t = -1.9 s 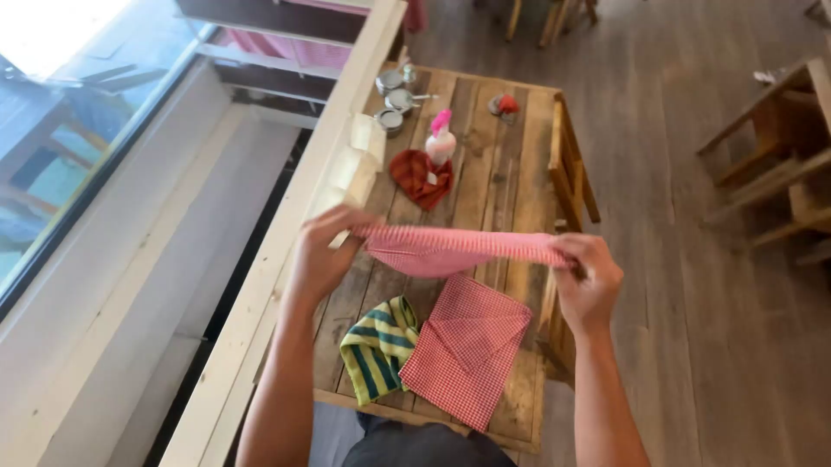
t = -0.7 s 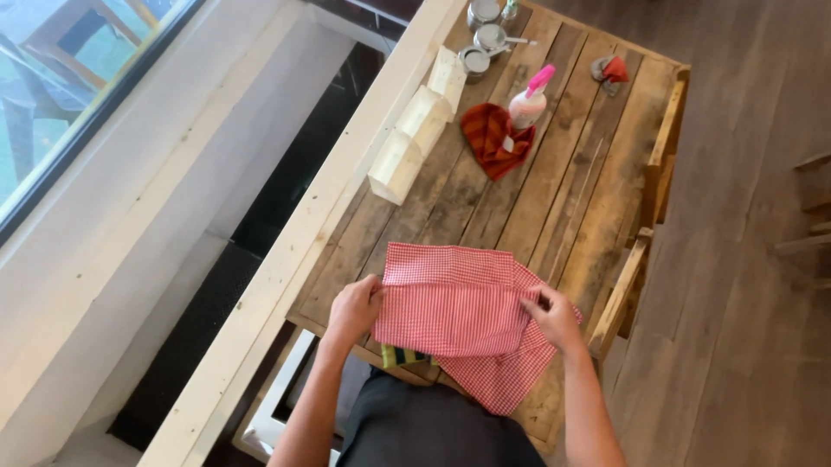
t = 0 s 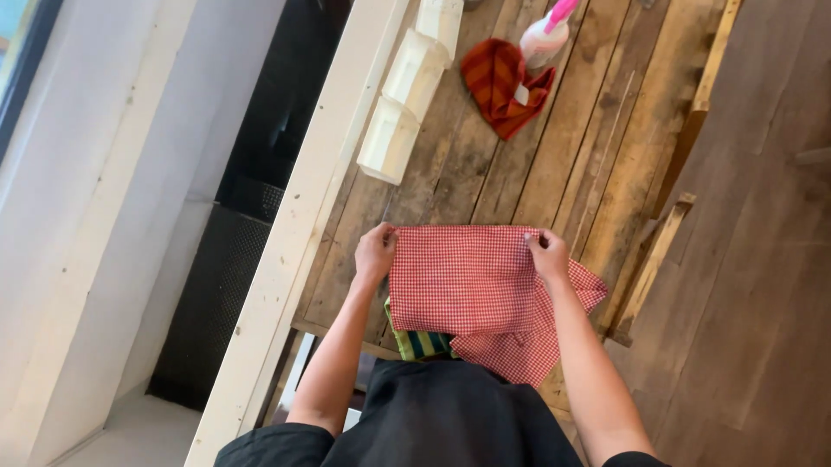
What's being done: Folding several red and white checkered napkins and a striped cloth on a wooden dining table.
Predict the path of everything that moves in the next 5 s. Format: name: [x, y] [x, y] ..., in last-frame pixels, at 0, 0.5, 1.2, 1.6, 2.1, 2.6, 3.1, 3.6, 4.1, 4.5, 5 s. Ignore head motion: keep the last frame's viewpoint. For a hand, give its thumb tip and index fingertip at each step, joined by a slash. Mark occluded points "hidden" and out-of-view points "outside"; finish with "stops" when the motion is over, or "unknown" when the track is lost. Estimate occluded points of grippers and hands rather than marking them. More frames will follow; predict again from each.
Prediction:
red and white checkered napkin: [462, 278] [468, 266] [461, 278] [541, 349] [503, 333] [511, 331] [540, 352] [558, 349] [543, 357] [530, 389] [513, 397]
left hand: [398, 231]/[393, 232] [400, 244]/[391, 234] [403, 322]/[407, 312] [429, 350]/[430, 341] [441, 273]/[432, 264] [449, 296]/[444, 286] [537, 361]/[528, 342] [535, 376]/[536, 359] [523, 391]/[523, 373] [499, 394]/[498, 382] [479, 411]/[485, 398]
right hand: [526, 232]/[527, 234] [532, 239]/[546, 225] [529, 309]/[524, 299] [643, 336]/[641, 334] [589, 299]/[593, 293] [579, 302]/[584, 297] [551, 357]/[560, 358] [537, 376]/[539, 371] [536, 384]/[524, 367] [576, 380]/[580, 373] [541, 393]/[556, 373]

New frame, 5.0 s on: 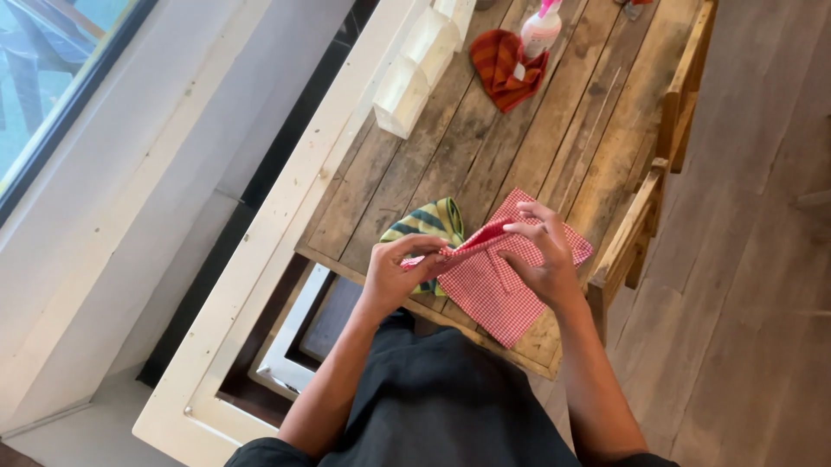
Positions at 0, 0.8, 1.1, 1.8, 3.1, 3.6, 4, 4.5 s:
red and white checkered napkin: [469, 246] [454, 249] [467, 242] [525, 230] [480, 296] [479, 291] stops
left hand: [437, 256]/[442, 240] [409, 237]/[407, 213] [427, 229]/[418, 194] [469, 253]/[479, 243] [475, 244]/[463, 238] [471, 239]/[469, 234] [485, 239]/[474, 235] [474, 235]/[475, 230]
right hand: [495, 252]/[507, 224] [510, 244]/[517, 221] [525, 236]/[526, 231] [552, 288]/[555, 282] [484, 246]/[489, 239] [484, 245]/[484, 241] [487, 245]/[490, 237] [516, 259]/[523, 255]

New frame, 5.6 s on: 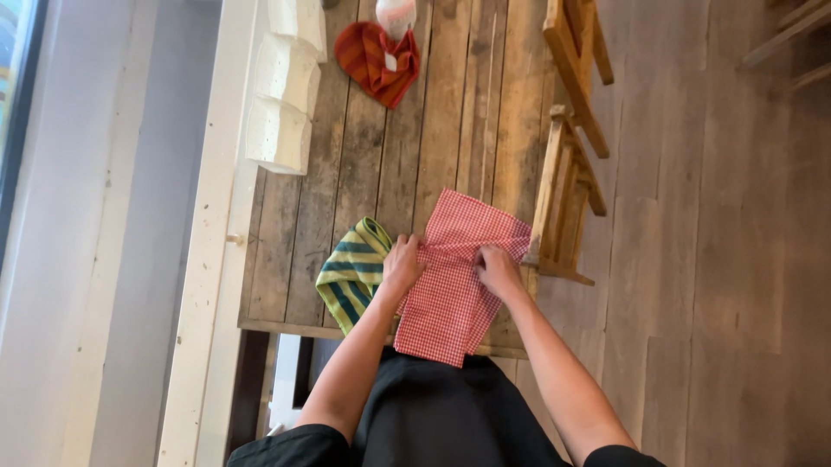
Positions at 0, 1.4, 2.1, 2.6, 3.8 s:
red and white checkered napkin: [439, 309] [464, 294] [475, 297] stops
left hand: [425, 264]/[418, 239] [448, 271]/[453, 265] [455, 326]/[464, 316] [461, 330]/[465, 323] [463, 325]/[461, 321]
right hand: [478, 267]/[480, 261] [470, 301]/[468, 286] [509, 296]/[514, 278] [504, 294]/[506, 283] [501, 283]/[507, 272]

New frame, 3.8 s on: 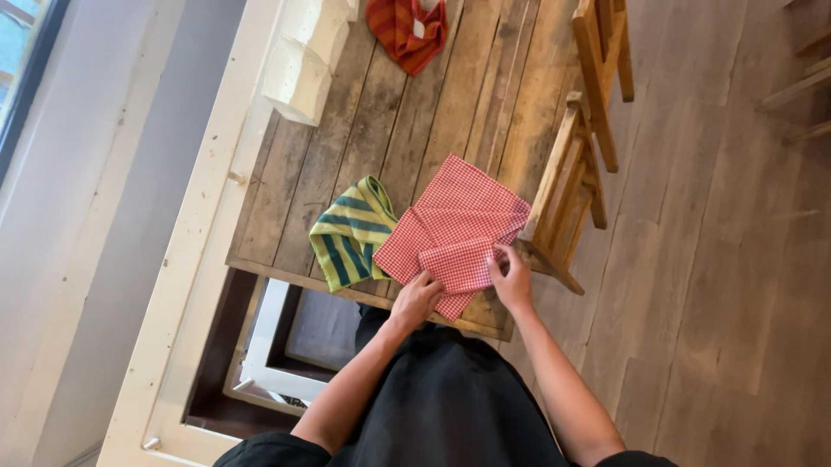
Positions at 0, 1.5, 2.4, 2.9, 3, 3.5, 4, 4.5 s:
left hand: [443, 294]/[442, 289] [440, 302]/[436, 298] [445, 303]/[451, 268] [441, 318]/[437, 270] [441, 319]/[438, 269] [443, 317]/[455, 269] [433, 285]/[458, 267] [419, 286]/[431, 276]
right hand: [487, 260]/[495, 250] [488, 273]/[497, 270] [467, 293]/[453, 246] [419, 274]/[415, 241] [420, 277]/[414, 245] [463, 259]/[461, 228] [469, 282]/[476, 253] [453, 303]/[464, 282]

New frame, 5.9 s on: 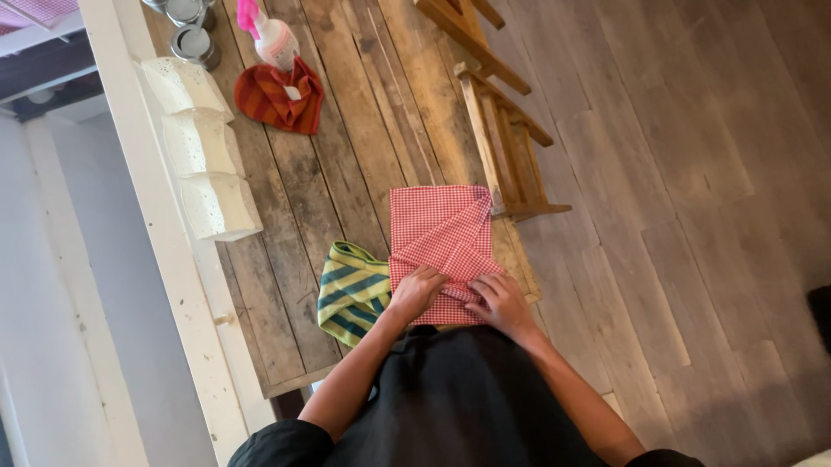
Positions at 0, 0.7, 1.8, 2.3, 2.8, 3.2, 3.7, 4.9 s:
red and white checkered napkin: [465, 274] [470, 269] [477, 272] [477, 268] [476, 269] [475, 266] [467, 276] [449, 259]
left hand: [444, 287]/[449, 277] [455, 286]/[456, 277] [467, 279]/[460, 234] [466, 270]/[457, 246] [464, 258]/[454, 254] [466, 265]/[454, 245] [453, 255]/[447, 241] [455, 273]/[455, 263]
right hand: [467, 304]/[472, 282] [469, 297]/[478, 274] [493, 272]/[505, 254] [495, 266]/[505, 252] [493, 258]/[499, 251] [494, 249]/[498, 240] [481, 248]/[483, 231] [480, 271]/[476, 268]

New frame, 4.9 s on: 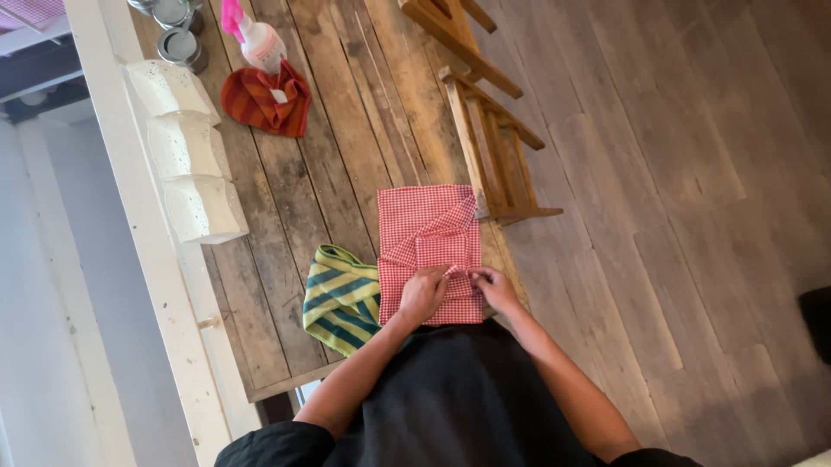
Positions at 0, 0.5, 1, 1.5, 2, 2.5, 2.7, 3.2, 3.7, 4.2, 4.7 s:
red and white checkered napkin: [443, 263] [444, 260] [442, 264] [448, 263] [448, 261] [446, 260] [447, 258] [448, 253] [447, 249] [452, 251] [454, 247]
left hand: [447, 277]/[448, 267] [463, 308]/[463, 279] [437, 319]/[447, 298] [424, 298]/[438, 289] [427, 292]/[436, 283] [421, 259]/[419, 255] [425, 252]/[419, 254] [427, 246]/[420, 255] [427, 244]/[421, 249] [435, 238]/[429, 235] [440, 245]/[442, 228]
right hand: [474, 275]/[470, 272] [466, 284]/[472, 267] [470, 284]/[467, 268] [479, 287]/[468, 278] [476, 285]/[467, 276] [461, 283]/[463, 261] [464, 257]/[469, 250] [464, 250]/[472, 241] [464, 245]/[474, 251] [469, 238]/[476, 240] [467, 235]/[477, 241]

